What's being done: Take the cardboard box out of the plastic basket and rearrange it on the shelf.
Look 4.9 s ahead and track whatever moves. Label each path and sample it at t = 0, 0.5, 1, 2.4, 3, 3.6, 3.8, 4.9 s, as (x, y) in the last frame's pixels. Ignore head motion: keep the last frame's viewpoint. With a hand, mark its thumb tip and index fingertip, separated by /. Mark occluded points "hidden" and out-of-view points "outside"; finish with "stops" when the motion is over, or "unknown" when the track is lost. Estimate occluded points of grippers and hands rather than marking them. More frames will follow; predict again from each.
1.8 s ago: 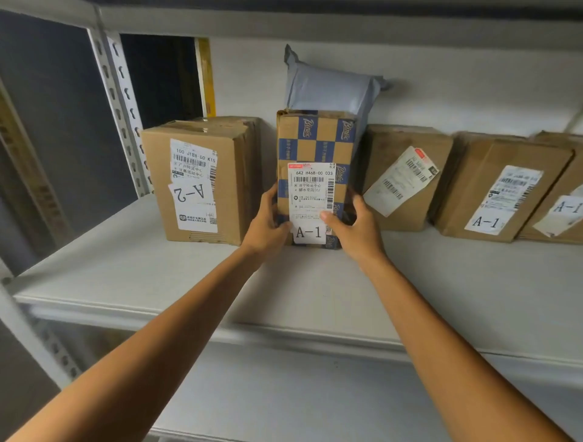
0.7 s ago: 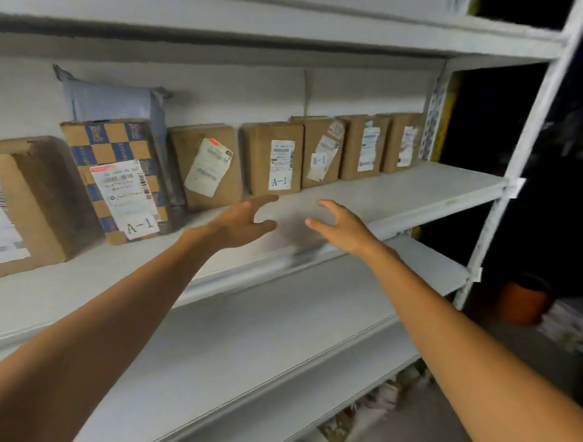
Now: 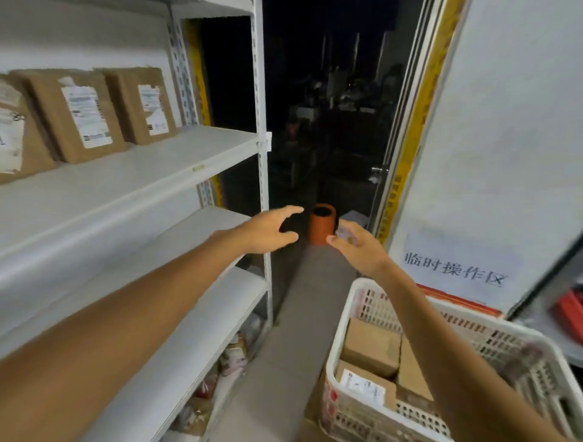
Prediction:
brown cardboard box with A-1 label: (365, 390) (365, 390) (365, 390) (374, 401) (389, 379) (399, 347) (401, 348) (414, 336)
left hand: (298, 235)/(303, 207) (380, 269)/(390, 255) (393, 337)/(397, 325) (386, 399)/(366, 384) (394, 374)/(376, 371) (396, 344)/(379, 344) (398, 344)/(378, 341) (406, 344)/(382, 330)
right hand: (328, 234)/(336, 221) (408, 270)/(416, 265) (424, 341)/(428, 343) (386, 397)/(386, 409) (408, 385)/(410, 390) (417, 353)/(429, 349) (419, 354)/(434, 362) (422, 353)/(423, 350)

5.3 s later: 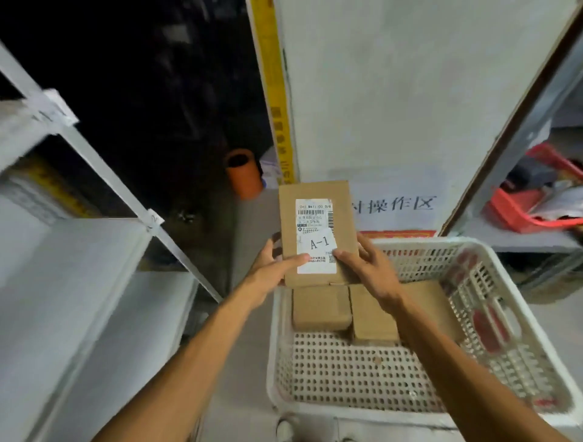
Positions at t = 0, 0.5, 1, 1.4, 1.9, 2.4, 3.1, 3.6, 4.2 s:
brown cardboard box with A-1 label: (318, 233) outside hidden hidden hidden hidden hidden hidden hidden
left hand: (308, 259)/(289, 234) outside unknown
right hand: (334, 251)/(343, 228) (70, 252)/(66, 187) unknown

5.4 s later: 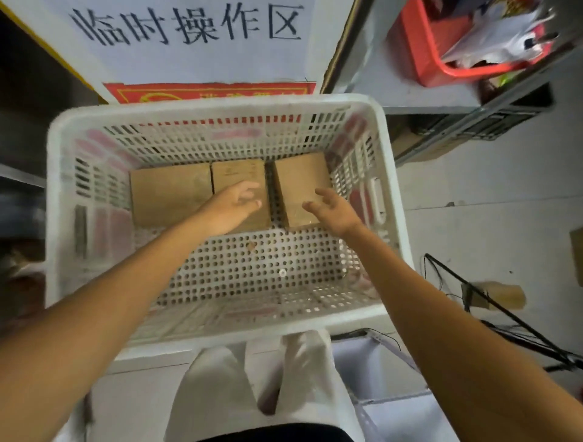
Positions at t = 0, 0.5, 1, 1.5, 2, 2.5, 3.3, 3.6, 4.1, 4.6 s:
brown cardboard box with torn patch: (303, 189) (297, 194) (298, 225) (304, 234) (216, 170) outside hidden hidden hidden hidden
left hand: (262, 200)/(261, 185) (291, 209)/(276, 200) (290, 240)/(274, 225) (292, 242)/(278, 230) (167, 223)/(154, 195) outside unknown
right hand: (301, 204)/(314, 192) (304, 207)/(329, 184) (313, 230)/(324, 226) (313, 237)/(329, 234) (205, 172)/(230, 148) outside unknown

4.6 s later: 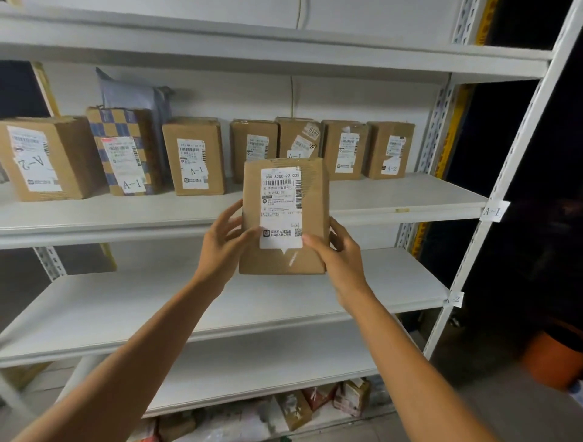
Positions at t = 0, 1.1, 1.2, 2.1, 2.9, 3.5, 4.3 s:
brown cardboard box with torn patch: (284, 217) (264, 166) (263, 158) (260, 160) (257, 160) (257, 160) hidden
left hand: (264, 229)/(246, 201) (259, 177)/(250, 161) (257, 170)/(247, 152) (238, 173)/(246, 145) (267, 185)/(266, 169) (442, 218)/(450, 203) outside
right hand: (303, 236)/(314, 216) (296, 168)/(297, 156) (289, 164)/(293, 150) (255, 159)/(276, 149) (296, 173)/(302, 165) (488, 220)/(507, 205) outside

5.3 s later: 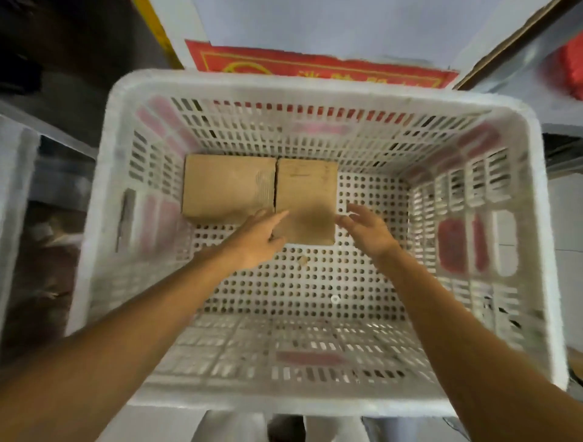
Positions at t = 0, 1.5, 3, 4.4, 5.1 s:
brown cardboard box with A-2 label: (306, 200) (331, 228) (162, 34) hidden hidden
left hand: (283, 238)/(289, 206) (317, 244)/(296, 217) outside unknown
right hand: (336, 212)/(347, 205) (343, 237)/(359, 226) (169, 62)/(248, 28) unknown

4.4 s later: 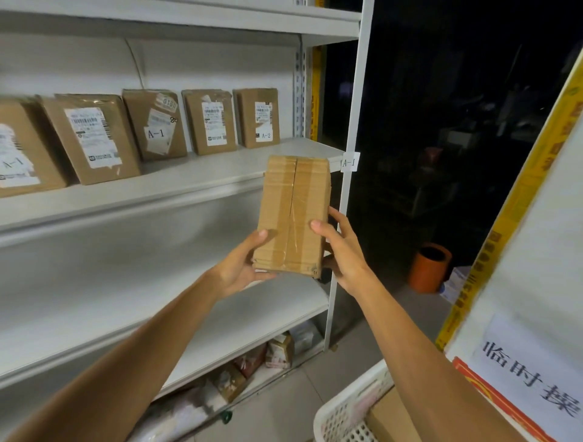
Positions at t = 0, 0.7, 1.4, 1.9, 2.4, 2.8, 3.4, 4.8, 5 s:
brown cardboard box with A-2 label: (293, 215) (291, 215) (267, 213) (229, 168) (181, 146) (170, 138) (167, 123) (169, 123) (165, 137)
left hand: (275, 237)/(284, 232) (291, 257)/(254, 208) (265, 248)/(245, 214) (212, 199)/(198, 161) (169, 178)/(151, 134) (174, 156)/(166, 142) (167, 144)/(153, 139) (156, 136)/(137, 132) (162, 151)/(140, 124)
right hand: (309, 224)/(322, 207) (280, 238)/(311, 219) (275, 228)/(303, 191) (244, 183)/(265, 163) (192, 165)/(218, 135) (191, 151)/(207, 132) (187, 131)/(209, 118) (170, 137)/(187, 115) (169, 147)/(185, 129)

